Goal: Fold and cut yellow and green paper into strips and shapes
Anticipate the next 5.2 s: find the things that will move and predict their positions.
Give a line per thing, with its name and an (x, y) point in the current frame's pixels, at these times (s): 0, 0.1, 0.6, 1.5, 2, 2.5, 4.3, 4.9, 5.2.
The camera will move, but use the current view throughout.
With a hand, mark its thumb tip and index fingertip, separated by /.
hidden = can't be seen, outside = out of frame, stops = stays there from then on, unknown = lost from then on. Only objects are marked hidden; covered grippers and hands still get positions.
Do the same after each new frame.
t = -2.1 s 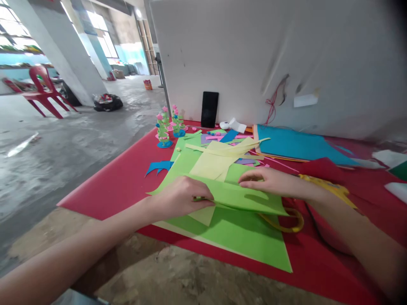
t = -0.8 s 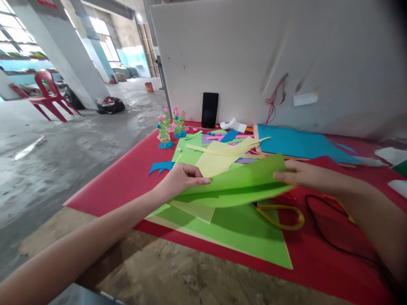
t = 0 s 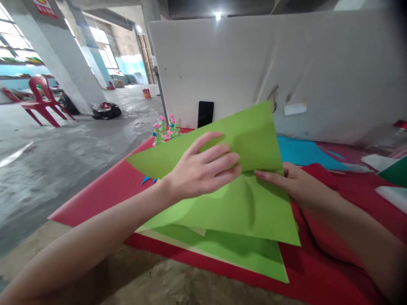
green paper sheet with a lengthwise crease: (223, 176) (222, 179) (222, 196) (227, 219) (227, 208) (250, 180) outside (246, 212) (243, 219)
left hand: (229, 165)/(236, 168) (241, 176)/(251, 168) (256, 199)/(259, 169) (285, 194)/(273, 189) (264, 161)/(258, 168) (209, 165)/(204, 171) (190, 192)/(191, 198) (200, 170)/(201, 171) (206, 188)/(209, 187)
right hand: (255, 177)/(244, 166) (257, 181)/(245, 166) (268, 198)/(257, 194) (302, 175)/(306, 175) (324, 144)/(318, 148) (325, 135)/(325, 136) (228, 264)/(202, 270) (233, 177)/(231, 183) (226, 186)/(224, 190)

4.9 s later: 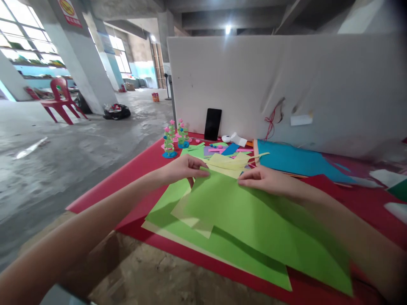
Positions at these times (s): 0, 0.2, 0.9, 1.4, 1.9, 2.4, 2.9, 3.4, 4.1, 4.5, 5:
green paper sheet with a lengthwise crease: (251, 216) (247, 223) (245, 225) (247, 221) (254, 227) (253, 218) (246, 233) (225, 220) (208, 219) (207, 217) (207, 224)
left hand: (209, 174)/(209, 174) (213, 191)/(216, 190) (215, 190)/(215, 191) (208, 178)/(209, 180) (222, 195)/(226, 197) (193, 179)/(196, 181) (203, 198)/(205, 199) (192, 184)/(193, 184) (199, 195)/(202, 196) (196, 192)/(198, 195) (201, 200)/(203, 198)
right hand: (240, 182)/(237, 188) (232, 190)/(230, 194) (233, 193)/(229, 197) (236, 192)/(232, 195) (232, 195)/(228, 199) (237, 189)/(234, 193) (212, 197)/(207, 201) (244, 195)/(239, 197) (216, 195)/(211, 200) (273, 197)/(269, 197) (217, 200)/(213, 202)

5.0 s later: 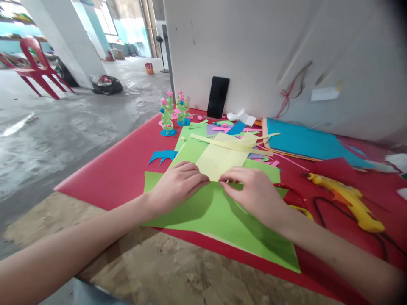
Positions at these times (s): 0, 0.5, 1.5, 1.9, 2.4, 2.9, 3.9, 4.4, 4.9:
green paper sheet with a lengthwise crease: (213, 208) (213, 210) (211, 213) (212, 214) (212, 212) (213, 209) (240, 210) (264, 190) (233, 189)
left hand: (207, 182)/(208, 180) (206, 183)/(206, 183) (206, 185)/(206, 186) (208, 189)/(206, 188) (206, 187)/(205, 187) (205, 184)/(206, 184) (196, 175)/(199, 176) (192, 155)/(196, 156) (202, 166)/(201, 170)
right hand: (225, 182)/(220, 185) (219, 183)/(217, 188) (212, 185)/(209, 188) (212, 187)/(210, 192) (274, 187)/(276, 190) (250, 187)/(245, 181) (264, 190)/(259, 194) (289, 177)/(282, 177) (239, 171)/(240, 154)

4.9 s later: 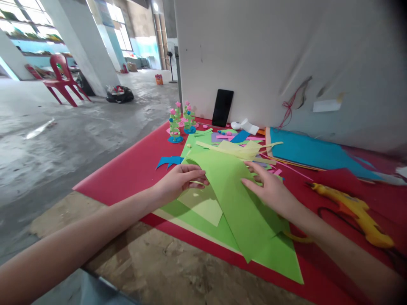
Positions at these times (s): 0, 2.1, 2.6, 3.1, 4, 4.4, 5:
green paper sheet with a lengthwise crease: (235, 195) (247, 209) (257, 209) (239, 215) (242, 210) (254, 201) (251, 157)
left hand: (206, 172)/(205, 176) (252, 212)/(286, 198) (264, 179)/(277, 154) (236, 143)/(227, 148) (234, 136)/(225, 143) (224, 141)/(231, 135) (204, 113)/(206, 97)

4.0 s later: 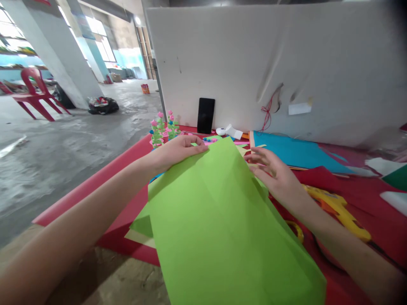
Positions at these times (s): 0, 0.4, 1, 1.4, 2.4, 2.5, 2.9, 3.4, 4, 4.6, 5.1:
green paper sheet with a lengthwise crease: (226, 225) (236, 214) (231, 167) (242, 120) (256, 139) (260, 153) (246, 181) (225, 193) (226, 193) (236, 214) (237, 219)
left hand: (211, 148)/(205, 153) (202, 153)/(210, 146) (179, 126)/(181, 109) (172, 111)/(166, 92) (183, 130)/(184, 129) (183, 128)/(185, 127) (240, 188)/(256, 133) (236, 194)/(252, 181) (228, 178)/(209, 188) (214, 184)/(206, 195) (209, 186)/(201, 195)
right hand: (250, 165)/(249, 148) (258, 164)/(254, 154) (334, 115)/(297, 132) (311, 127)/(285, 136) (322, 126)/(324, 123) (316, 134)/(320, 128) (267, 181)/(267, 181) (274, 192)/(291, 166) (299, 167)/(291, 169) (263, 178)/(255, 172) (243, 188)/(238, 193)

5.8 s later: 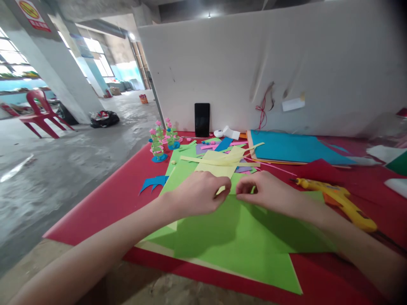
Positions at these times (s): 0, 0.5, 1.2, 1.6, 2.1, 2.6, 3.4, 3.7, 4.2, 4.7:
green paper sheet with a lengthwise crease: (242, 225) (245, 225) (269, 206) (247, 215) (279, 200) (254, 202) (250, 207) (238, 188) (220, 190) (207, 183)
left hand: (223, 190)/(226, 194) (227, 192)/(233, 194) (198, 163)/(198, 165) (232, 189)/(238, 192) (206, 166)/(207, 168) (217, 173)/(215, 174) (222, 175)/(220, 179) (199, 158)/(197, 159) (207, 168)/(204, 171) (204, 163)/(202, 166)
right hand: (240, 196)/(239, 201) (235, 192)/(235, 198) (254, 179)/(255, 185) (241, 188)/(239, 194) (259, 173)/(257, 177) (248, 178)/(247, 180) (243, 179)/(238, 180) (253, 170)/(251, 172) (250, 172)/(248, 174) (267, 170)/(265, 172)

